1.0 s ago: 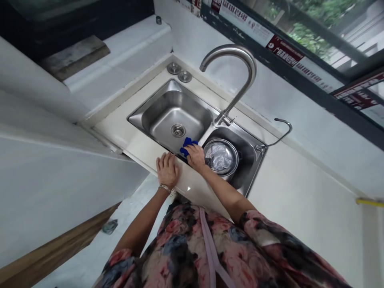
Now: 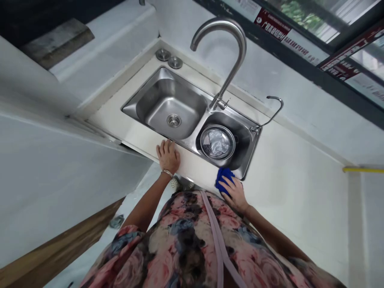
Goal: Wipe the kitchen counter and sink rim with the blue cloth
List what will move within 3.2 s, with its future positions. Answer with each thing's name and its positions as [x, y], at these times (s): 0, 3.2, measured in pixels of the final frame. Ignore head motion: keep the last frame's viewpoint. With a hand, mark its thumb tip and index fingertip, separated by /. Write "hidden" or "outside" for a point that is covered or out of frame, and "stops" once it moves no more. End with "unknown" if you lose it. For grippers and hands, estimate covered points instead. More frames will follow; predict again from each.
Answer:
blue cloth: [224, 179] [102, 119]
left hand: [176, 151]/[173, 141] [82, 212]/[92, 209]
right hand: [222, 193]/[217, 183] [98, 130]/[87, 127]

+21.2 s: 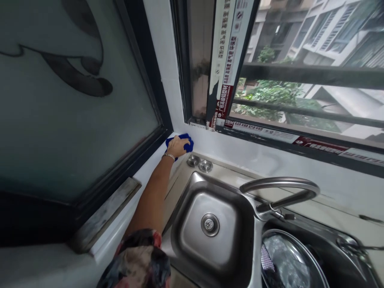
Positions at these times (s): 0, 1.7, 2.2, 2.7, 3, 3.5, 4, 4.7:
blue cloth: [181, 144] [178, 139] [175, 145] [160, 168] [154, 185] [156, 182] [165, 168] [182, 143]
left hand: [185, 151]/[190, 146] [187, 143]/[187, 136] [186, 150]/[187, 143] [174, 174]/[175, 165] [168, 188]/[167, 177] [164, 188]/[165, 175] [174, 174]/[178, 164] [192, 146]/[190, 140]

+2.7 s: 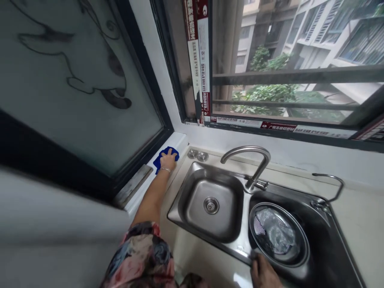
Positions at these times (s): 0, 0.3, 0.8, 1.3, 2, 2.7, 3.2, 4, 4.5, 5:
blue cloth: [166, 158] [162, 169] [163, 167] [169, 158] [182, 139] [170, 157] [160, 174] [170, 158] [180, 147] [177, 160]
left hand: [176, 162]/[177, 155] [172, 171]/[171, 164] [169, 171]/[170, 162] [176, 162]/[179, 155] [189, 141]/[188, 137] [176, 157]/[177, 154] [166, 173]/[168, 169] [178, 163]/[180, 156] [189, 151]/[191, 145] [185, 161]/[189, 159]
right hand: [255, 261]/[252, 256] [255, 261]/[252, 257] [255, 262]/[251, 257] [256, 264]/[254, 261] [257, 266]/[257, 266] [256, 260]/[254, 259] [256, 261]/[253, 256] [255, 262]/[254, 259] [256, 264]/[254, 264] [257, 260]/[255, 260]

